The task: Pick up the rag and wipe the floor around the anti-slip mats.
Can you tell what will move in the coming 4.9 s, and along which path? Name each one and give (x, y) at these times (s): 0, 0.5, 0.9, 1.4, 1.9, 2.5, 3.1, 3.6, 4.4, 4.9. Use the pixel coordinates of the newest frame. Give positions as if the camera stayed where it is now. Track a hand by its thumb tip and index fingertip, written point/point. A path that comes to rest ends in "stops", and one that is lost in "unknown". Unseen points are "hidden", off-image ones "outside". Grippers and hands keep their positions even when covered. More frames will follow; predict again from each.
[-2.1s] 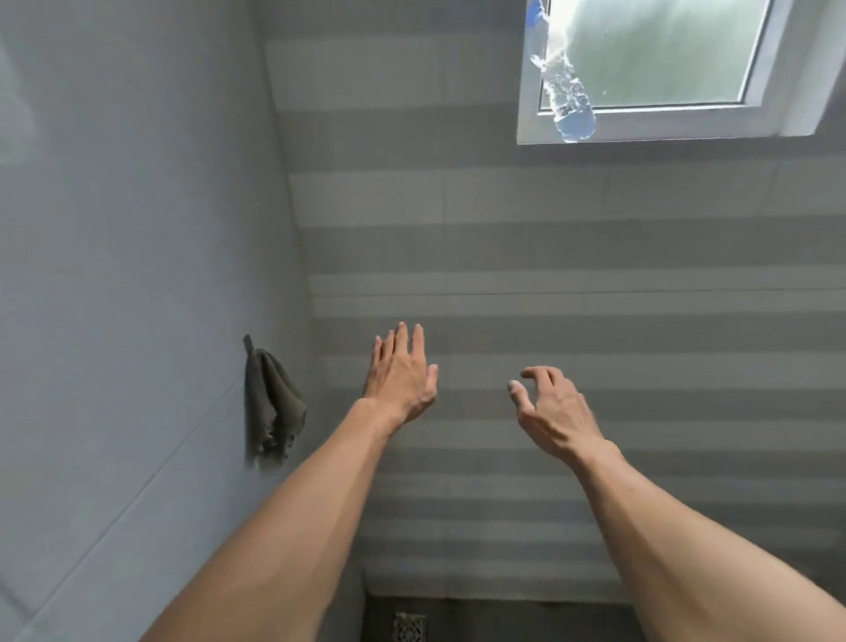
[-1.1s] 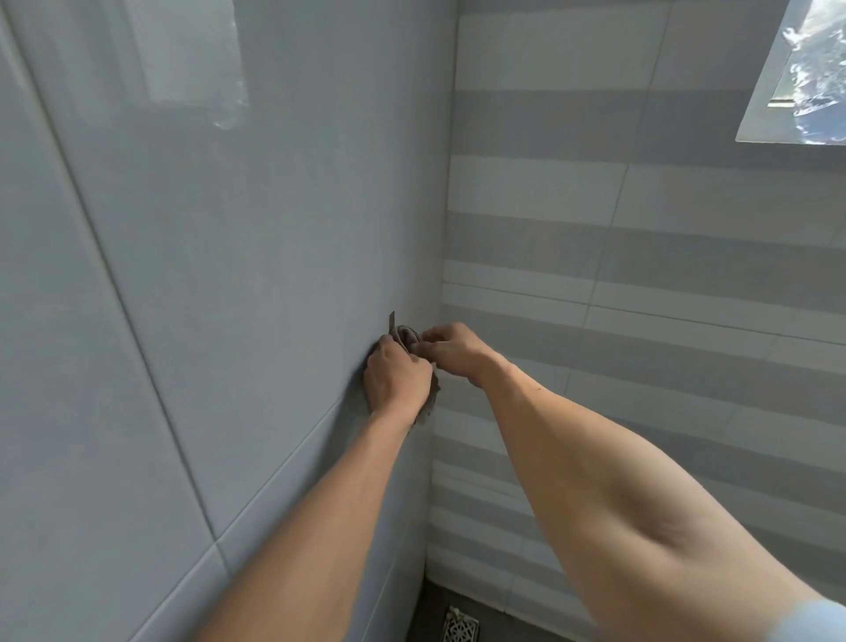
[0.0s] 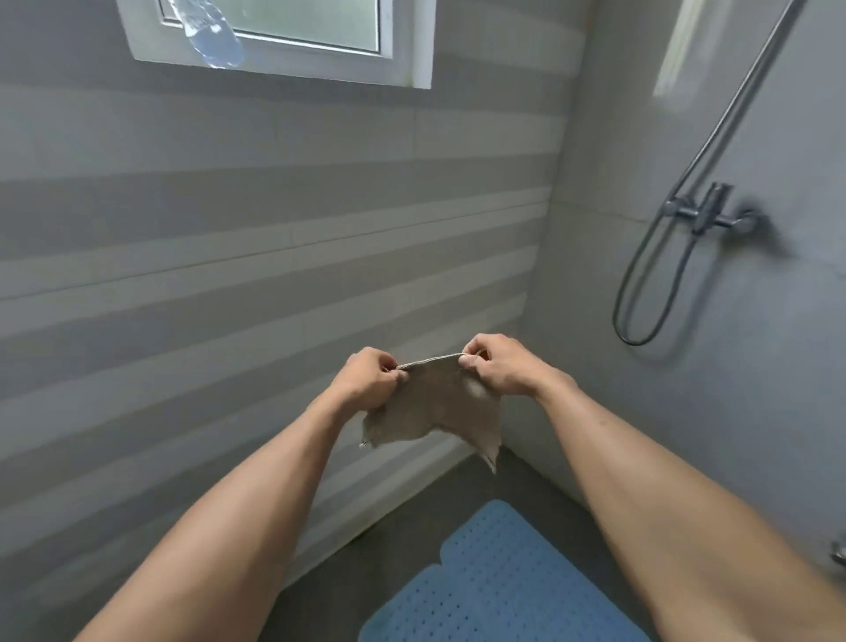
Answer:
brown rag: (434, 401) (450, 434) (454, 474) (411, 555) (375, 589) (381, 580) (401, 565) (421, 545) (454, 506) (461, 497)
left hand: (401, 375)/(398, 388) (461, 395)/(458, 409) (469, 434)/(460, 446) (407, 533)/(404, 532) (370, 565)/(368, 554) (377, 578)/(379, 557) (394, 562)/(395, 543) (416, 544)/(414, 525) (451, 507)/(447, 491) (460, 497)/(456, 482)
right hand: (461, 356)/(462, 362) (467, 433)/(449, 419) (457, 481)/(468, 468) (420, 563)/(422, 566) (386, 593)/(397, 584) (384, 587)/(390, 570) (404, 572)/(409, 554) (426, 550)/(429, 533) (461, 511)/(461, 496) (470, 500)/(470, 486)

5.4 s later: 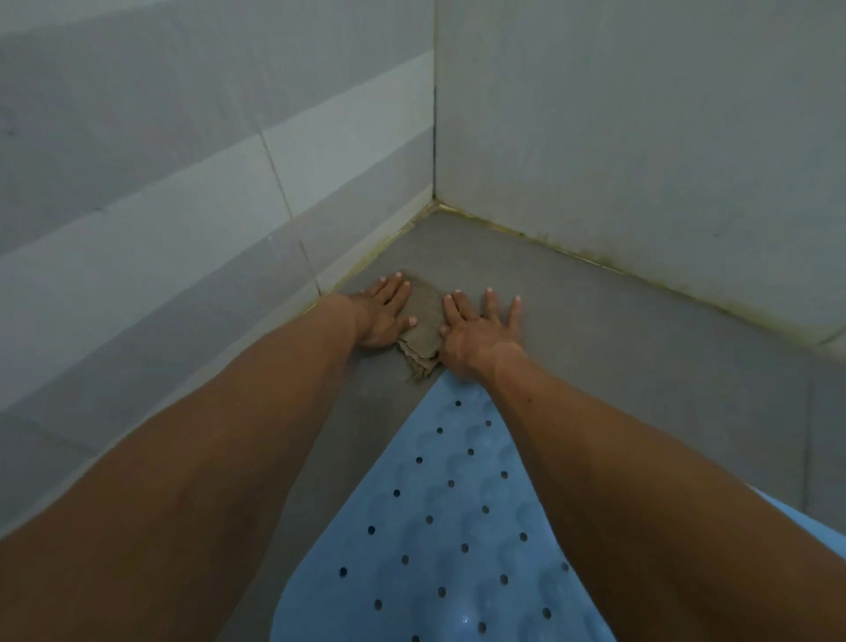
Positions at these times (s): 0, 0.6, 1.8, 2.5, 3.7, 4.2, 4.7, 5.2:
brown rag: (423, 319) (564, 324) (763, 404) outside outside outside hidden hidden
left hand: (415, 320)/(404, 284) (557, 322)/(565, 284) (755, 396)/(760, 356) outside outside outside unknown
right hand: (445, 324)/(450, 290) (587, 345)/(610, 315) (781, 439)/(805, 407) outside unknown

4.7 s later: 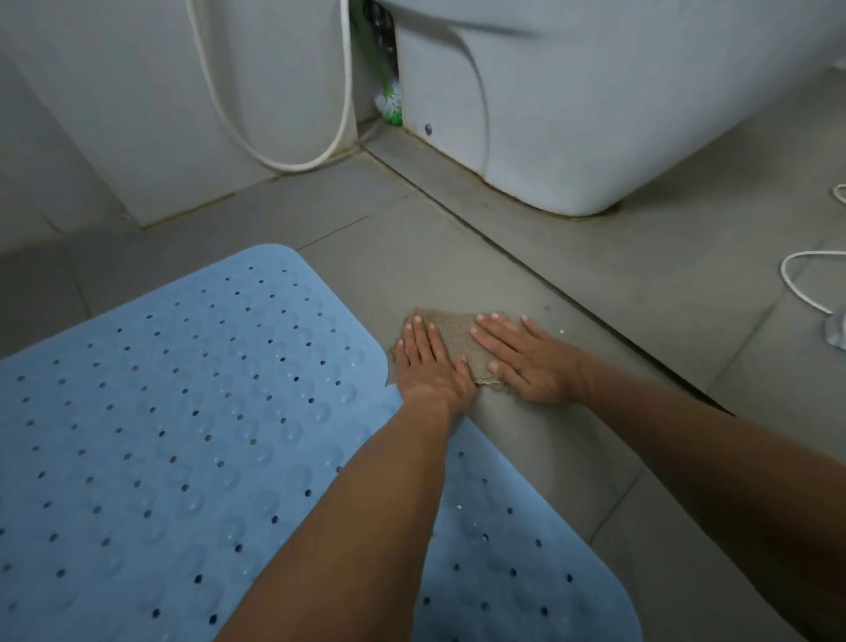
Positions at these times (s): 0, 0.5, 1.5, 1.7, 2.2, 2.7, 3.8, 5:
brown rag: (456, 345) (572, 443) (643, 528) (676, 569) outside outside outside outside
left hand: (459, 352)/(427, 320) (579, 458)/(532, 415) (650, 547)/(601, 485) (680, 590)/(639, 513) outside/(672, 575) outside/(694, 598) outside outside
right hand: (495, 360)/(476, 326) (618, 464)/(591, 416) (709, 578)/(662, 504) (725, 637)/(696, 554) outside outside outside outside

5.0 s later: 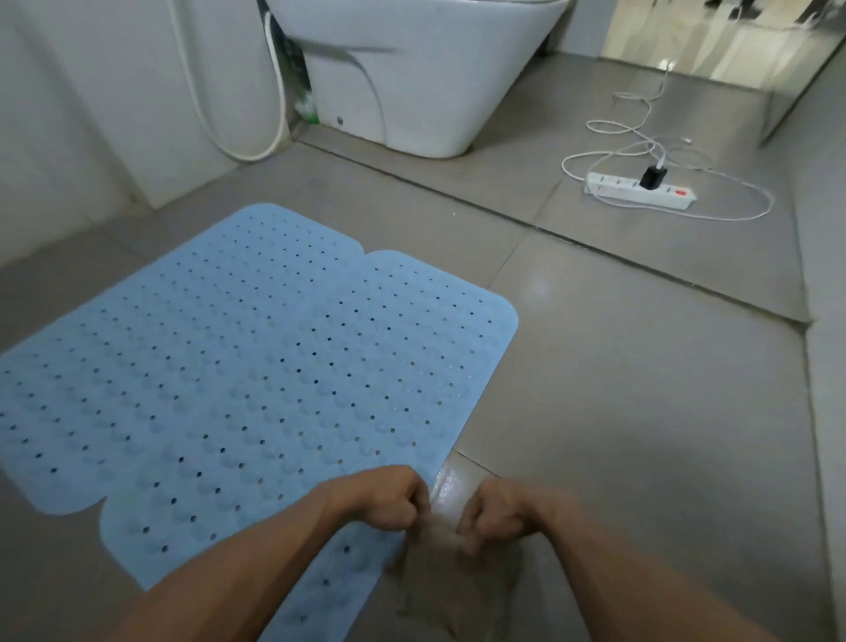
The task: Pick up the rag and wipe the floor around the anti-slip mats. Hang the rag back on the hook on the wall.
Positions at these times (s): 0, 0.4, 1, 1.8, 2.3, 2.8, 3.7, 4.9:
brown rag: (447, 576) (431, 323) outside outside hidden hidden hidden hidden
left hand: (413, 517)/(424, 523) (397, 321)/(407, 308) outside unknown
right hand: (466, 567)/(464, 546) (466, 326)/(466, 320) outside outside unknown

